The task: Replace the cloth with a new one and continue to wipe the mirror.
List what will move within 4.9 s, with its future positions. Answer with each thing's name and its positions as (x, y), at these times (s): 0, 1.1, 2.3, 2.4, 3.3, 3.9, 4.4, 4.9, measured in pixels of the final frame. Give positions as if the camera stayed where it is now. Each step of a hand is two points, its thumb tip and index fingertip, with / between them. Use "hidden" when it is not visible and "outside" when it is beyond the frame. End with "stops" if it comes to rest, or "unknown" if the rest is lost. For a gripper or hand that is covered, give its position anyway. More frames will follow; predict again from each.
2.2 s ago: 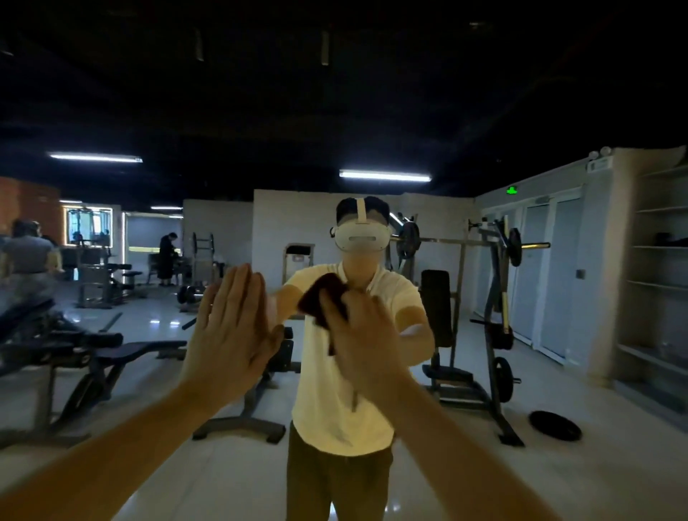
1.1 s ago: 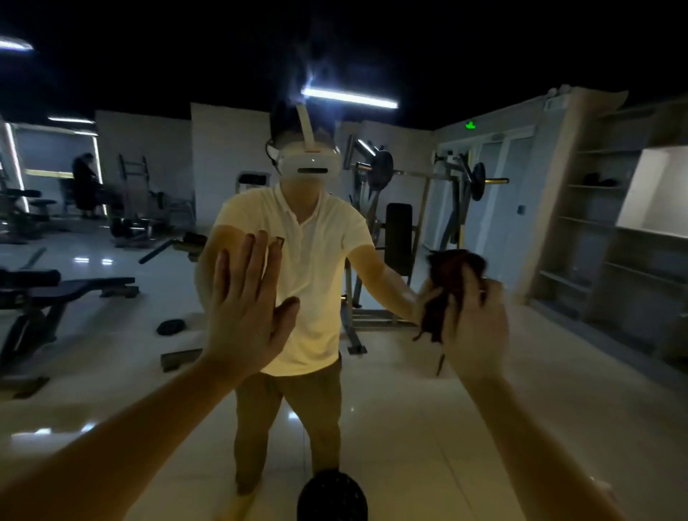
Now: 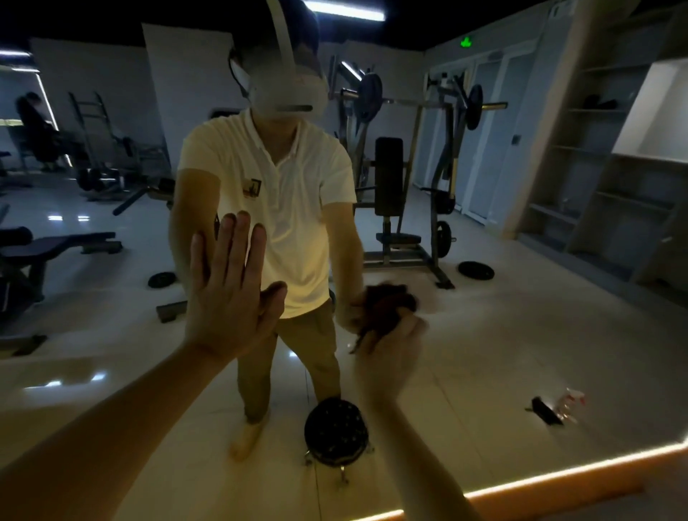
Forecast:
dark red cloth: (386, 307) (313, 125) (136, 25) outside outside outside outside outside
left hand: (281, 280)/(253, 225) (99, 74)/outside (49, 12)/outside outside outside outside outside outside
right hand: (380, 331)/(394, 311) (325, 155)/(325, 102) (157, 84)/(126, 2) (203, 17)/outside outside outside outside outside

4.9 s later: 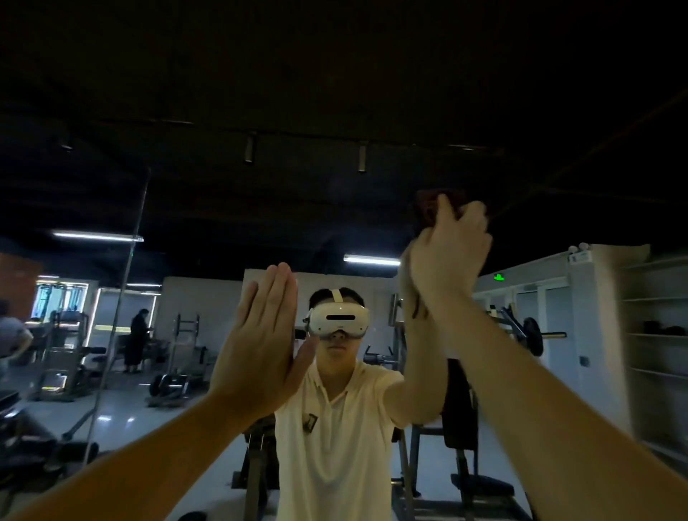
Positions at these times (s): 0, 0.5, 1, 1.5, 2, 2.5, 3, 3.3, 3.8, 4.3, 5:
dark red cloth: (441, 211) (312, 285) (240, 241) (385, 219) (401, 275) (233, 313) (392, 290) (223, 420) (310, 352) (453, 398) outside
left hand: (313, 331)/(287, 278) (242, 319)/(218, 262) (240, 320)/(216, 266) (243, 325)/(210, 268) (245, 324)/(211, 265) (225, 330)/(212, 275) (241, 413)/(209, 342) (224, 426)/(208, 351) (224, 424)/(206, 355) (223, 422)/(203, 361) outside/(214, 479)
right hand: (430, 227)/(446, 197) (321, 311)/(313, 268) (237, 267)/(239, 230) (376, 234)/(398, 211) (395, 289)/(396, 260) (222, 343)/(235, 303) (385, 316)/(403, 276) (225, 451)/(223, 415) (296, 378)/(315, 338) (456, 404)/(454, 388) outside

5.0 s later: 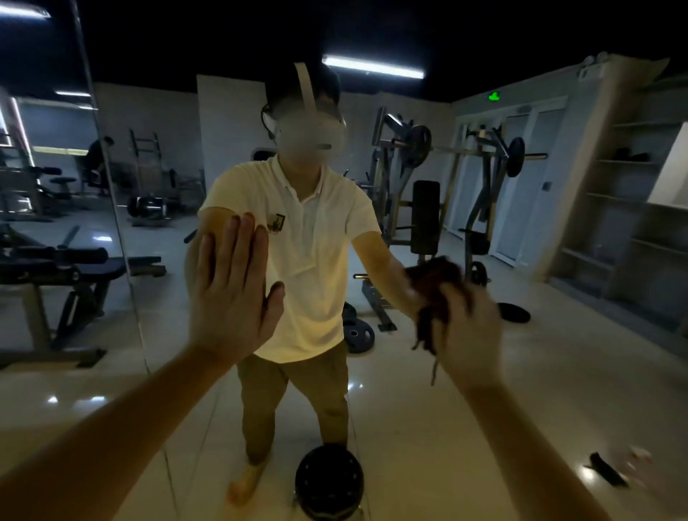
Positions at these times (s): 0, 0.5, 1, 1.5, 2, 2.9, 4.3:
dark red cloth: (435, 290) (288, 339) (440, 346) (299, 354) (202, 349) (169, 238) (159, 147)
left hand: (280, 280)/(254, 227) (283, 280)/(257, 226) (278, 336)/(232, 278) (251, 338)/(233, 280) (97, 250)/(17, 187) (158, 248)/(59, 152) (56, 55)/outside
right hand: (439, 308)/(447, 284) (268, 360)/(276, 341) (436, 375)/(449, 351) (304, 380)/(302, 353) (207, 373)/(199, 348) (174, 241)/(168, 217) (187, 183)/(138, 127)

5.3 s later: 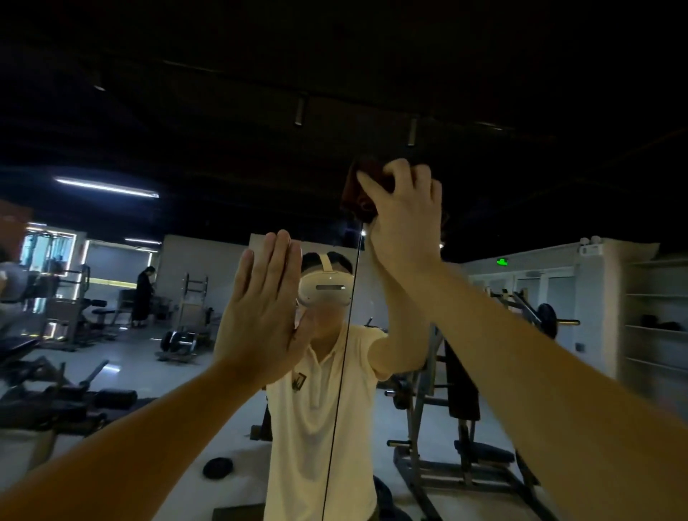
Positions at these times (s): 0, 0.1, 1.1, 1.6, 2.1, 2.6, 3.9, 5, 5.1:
dark red cloth: (369, 189) (357, 220) (409, 240) (377, 187) (322, 279) (301, 398) (344, 397) outside outside
left hand: (310, 300)/(288, 243) (312, 299)/(290, 244) (308, 302)/(290, 246) (294, 310)/(286, 251) (267, 317)/(246, 259) (265, 317)/(247, 259) (270, 455)/(233, 386) outside/(231, 445) outside/(230, 444)
right hand: (379, 213)/(371, 172) (364, 253)/(356, 213) (414, 270)/(417, 228) (376, 207)/(388, 167) (347, 301)/(319, 261) (321, 412)/(296, 389) (350, 433)/(350, 392) outside outside

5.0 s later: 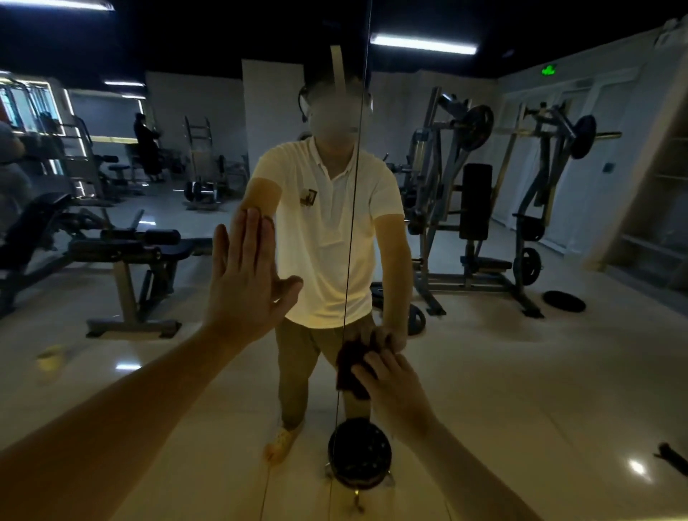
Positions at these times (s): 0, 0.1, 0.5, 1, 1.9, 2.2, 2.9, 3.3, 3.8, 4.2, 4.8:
dark red cloth: (357, 367) (383, 363) (390, 284) (257, 290) (189, 266) (304, 137) (298, 98) (179, 87) outside outside outside
left hand: (300, 275)/(262, 218) (298, 275)/(262, 217) (285, 284)/(257, 221) (177, 223)/(155, 163) (181, 199)/(130, 126) (180, 198)/(133, 128) (179, 203)/(135, 131) (123, 109)/(97, 37) (122, 41)/outside (122, 39)/outside (128, 42)/outside
right hand: (363, 393)/(356, 371) (389, 390)/(382, 366) (395, 307)/(399, 281) (268, 303)/(257, 284) (196, 278)/(192, 256) (312, 166)/(319, 118) (310, 138)/(312, 85) (183, 122)/(180, 79) outside outside outside

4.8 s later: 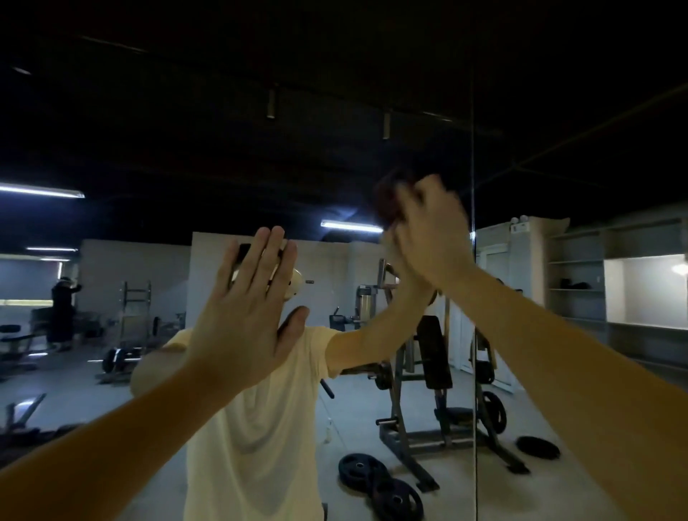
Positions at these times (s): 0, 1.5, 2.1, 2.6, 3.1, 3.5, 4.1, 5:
dark red cloth: (398, 197) (312, 161) (277, 240) (291, 234) (371, 182) (269, 361) (264, 299) (237, 494)
left hand: (304, 302)/(284, 241) (227, 294)/(200, 230) (238, 305)/(202, 232) (238, 307)/(201, 232) (239, 306)/(200, 233) (232, 302)/(199, 232) (200, 369)/(176, 305) (218, 406)/(194, 344)
right hand: (395, 214)/(393, 191) (320, 185)/(310, 143) (298, 264)/(273, 219) (307, 263)/(296, 216) (356, 200)/(380, 177) (283, 384)/(267, 344) (266, 331)/(262, 289) (251, 515)/(229, 480)

